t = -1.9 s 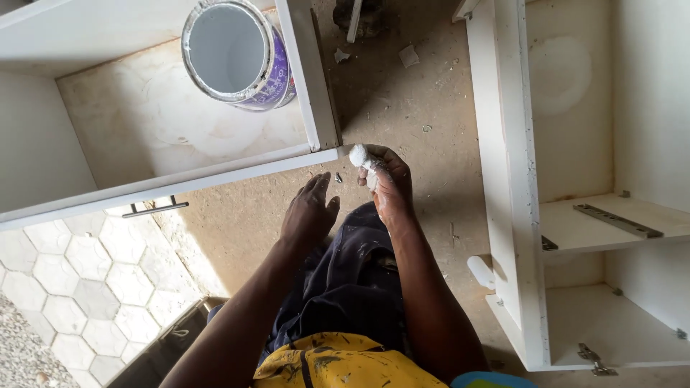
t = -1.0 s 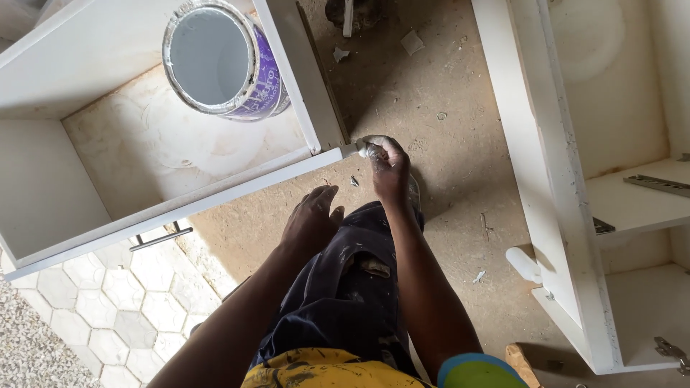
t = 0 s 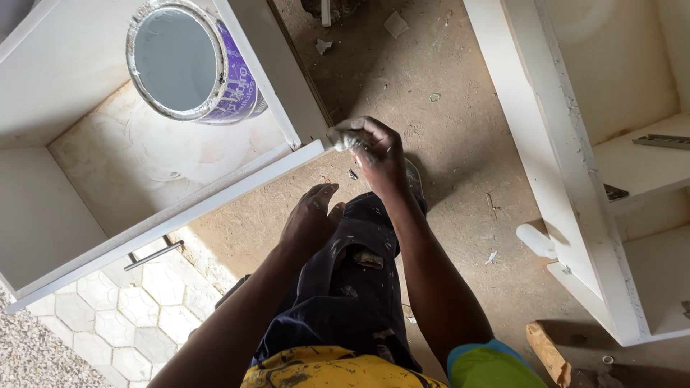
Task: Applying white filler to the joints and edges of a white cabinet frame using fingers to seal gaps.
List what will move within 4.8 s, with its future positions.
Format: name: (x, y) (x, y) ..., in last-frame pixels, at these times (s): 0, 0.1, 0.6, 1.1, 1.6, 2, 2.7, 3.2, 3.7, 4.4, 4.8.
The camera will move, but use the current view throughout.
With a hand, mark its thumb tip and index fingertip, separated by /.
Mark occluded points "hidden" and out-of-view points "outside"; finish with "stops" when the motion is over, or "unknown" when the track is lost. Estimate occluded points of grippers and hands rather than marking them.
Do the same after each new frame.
small white paint-soaked sponge wad: (343, 140) (337, 139) (363, 139) (358, 150) (352, 131) (357, 138) (374, 136) (195, 117) (226, 41) (220, 52) (216, 59)
left hand: (342, 207)/(338, 187) (343, 208)/(339, 188) (330, 203)/(327, 183) (330, 210)/(328, 191) (327, 218)/(326, 198) (324, 214)/(321, 195) (308, 220)/(307, 195) (119, 270)/(132, 253) (98, 179)/(102, 152) (90, 188)/(97, 167) (84, 189)/(89, 168)
right hand: (347, 138)/(344, 136) (337, 132)/(331, 126) (363, 136)/(357, 133) (361, 143)/(363, 145) (349, 137)/(350, 129) (357, 138)/(350, 135) (377, 136)/(375, 127) (196, 123)/(192, 103) (226, 47)/(228, 35) (213, 48)/(224, 37) (213, 52)/(216, 62)

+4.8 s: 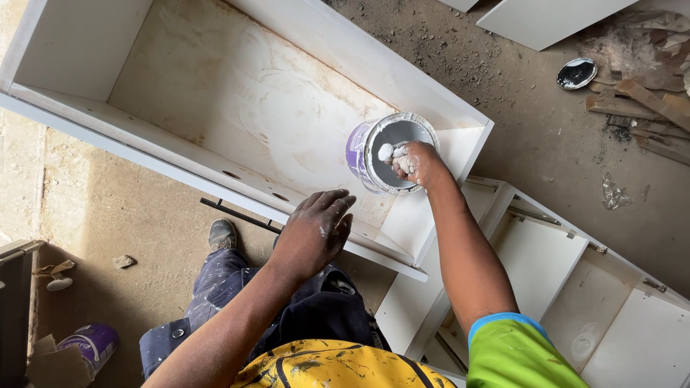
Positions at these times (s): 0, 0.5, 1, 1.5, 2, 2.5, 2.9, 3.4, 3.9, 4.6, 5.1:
small white paint-soaked sponge wad: (392, 155) (395, 153) (397, 151) (390, 170) (394, 170) (411, 200) (412, 321) (422, 291) (418, 273) (400, 265) (397, 255)
left hand: (349, 216)/(353, 200) (343, 228)/(348, 210) (344, 232)/(348, 216) (343, 240)/(347, 225) (334, 253)/(341, 238) (314, 278)/(325, 263) (329, 345)/(340, 336) (374, 341)/(378, 332) (374, 313)/(369, 300) (374, 302)/(367, 291) (367, 304)/(360, 292)
right hand: (397, 153)/(390, 154) (399, 154)/(399, 149) (406, 143)/(399, 147) (397, 167)/(395, 165) (391, 158)/(395, 161) (413, 183)/(414, 194) (419, 326)/(417, 314) (426, 293)/(426, 286) (421, 271)/(419, 266) (404, 269)/(405, 264) (398, 259)/(399, 255)

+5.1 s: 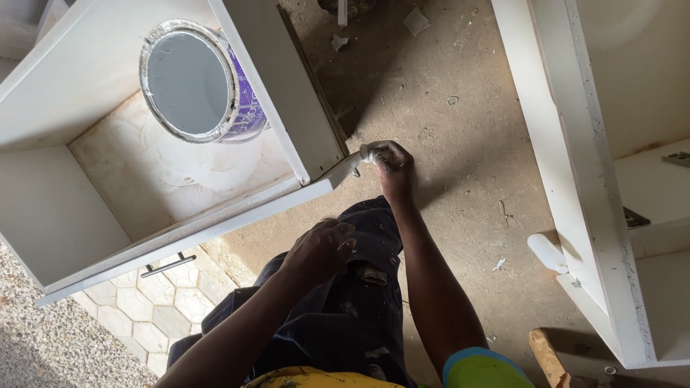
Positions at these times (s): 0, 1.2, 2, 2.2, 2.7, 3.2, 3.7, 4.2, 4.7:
small white paint-soaked sponge wad: (370, 155) (370, 159) (266, 208) (275, 202) (371, 146) (212, 159) (210, 73) (226, 71) (240, 69)
left hand: (352, 245)/(352, 233) (354, 243)/(356, 230) (255, 325)/(268, 301) (250, 335)/(264, 310) (238, 314)/(256, 283) (187, 337)/(200, 302) (152, 227)/(155, 201) (150, 220)/(153, 197) (142, 222)/(144, 201)
right hand: (376, 157)/(372, 152) (372, 155)/(368, 152) (264, 211)/(269, 209) (274, 211)/(279, 198) (367, 155)/(367, 131) (217, 171)/(212, 150) (214, 79)/(208, 64) (252, 72)/(253, 68) (231, 57)/(240, 61)

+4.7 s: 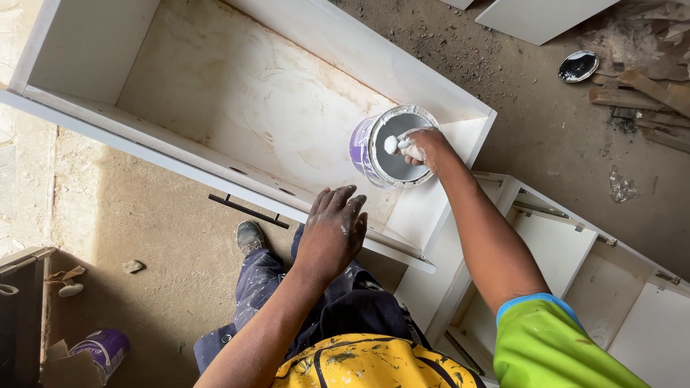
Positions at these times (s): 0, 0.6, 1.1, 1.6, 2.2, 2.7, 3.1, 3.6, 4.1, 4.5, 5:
small white paint-soaked sponge wad: (398, 145) (394, 162) (397, 160) (448, 220) (481, 296) (473, 250) (435, 231) (429, 217) (425, 238) (453, 176) (473, 155)
left hand: (363, 215)/(363, 199) (364, 231)/(364, 215) (366, 246)/(366, 231) (392, 310)/(392, 290) (402, 368)/(395, 339) (442, 305)/(428, 284) (433, 320)/(420, 303) (433, 314)/(421, 296) (438, 308)/(428, 291) (440, 306)/(430, 288) (437, 309)/(425, 293)
right hand: (404, 138)/(401, 141) (399, 157)/(399, 158) (395, 143)/(400, 144) (455, 212)/(452, 214) (489, 298)/(480, 289) (478, 250)/(469, 245) (433, 233)/(430, 229) (431, 227)/(430, 220) (426, 244)/(424, 239) (454, 186)/(459, 163) (467, 163)/(472, 145)

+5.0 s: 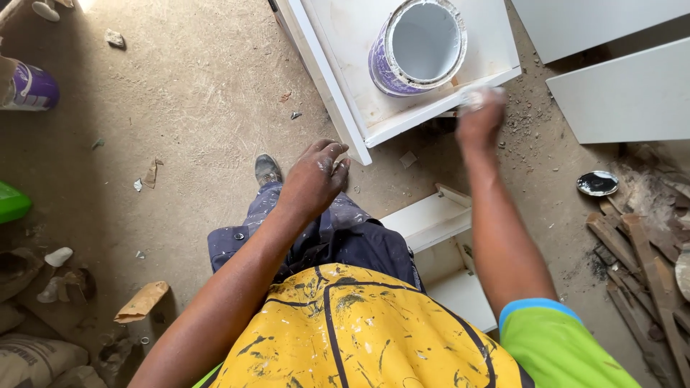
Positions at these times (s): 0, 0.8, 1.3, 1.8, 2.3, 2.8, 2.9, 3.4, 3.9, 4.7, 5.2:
small white paint-soaked sponge wad: (473, 101) (388, 159) (395, 151) (455, 110) (464, 108) (543, 68) (518, 79) (378, 143) (530, 69) hidden hidden
left hand: (347, 163)/(348, 150) (316, 179)/(322, 165) (321, 180)/(328, 169) (380, 153)/(385, 147) (432, 131)/(434, 123) (422, 131)/(427, 122) (408, 127)/(412, 119) (367, 134)/(371, 131) (412, 135)/(412, 128) (460, 143)/(440, 118) (438, 149)/(423, 140)
right hand: (463, 106)/(479, 91) (387, 159)/(391, 158) (389, 145)/(398, 140) (450, 118)/(459, 105) (457, 111)/(472, 97) (540, 68)/(547, 65) (504, 83)/(514, 76) (373, 152)/(381, 144) (522, 76)/(540, 63) (414, 49)/(414, 51) (408, 41)/(413, 46)

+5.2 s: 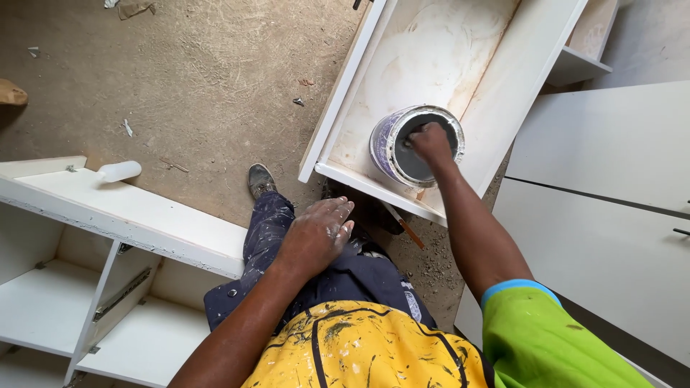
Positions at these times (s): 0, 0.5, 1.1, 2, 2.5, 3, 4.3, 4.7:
small white paint-soaked sponge wad: hidden (417, 151) (411, 164) (401, 171) (355, 185) (340, 179) (337, 166) (340, 171)
left hand: (352, 223)/(351, 206) (357, 217)/(356, 199) (355, 215)/(355, 199) (331, 211)/(334, 197) (288, 201)/(299, 191) (269, 204)/(281, 197) (258, 200)/(271, 195) (271, 201)/(280, 195)
right hand: (413, 136)/(412, 142) (422, 152)/(421, 151) (418, 152)/(416, 162) (411, 159)/(410, 167) (343, 188)/(353, 183) (336, 183)/(342, 179) (344, 158)/(345, 163) (333, 178)/(337, 164)

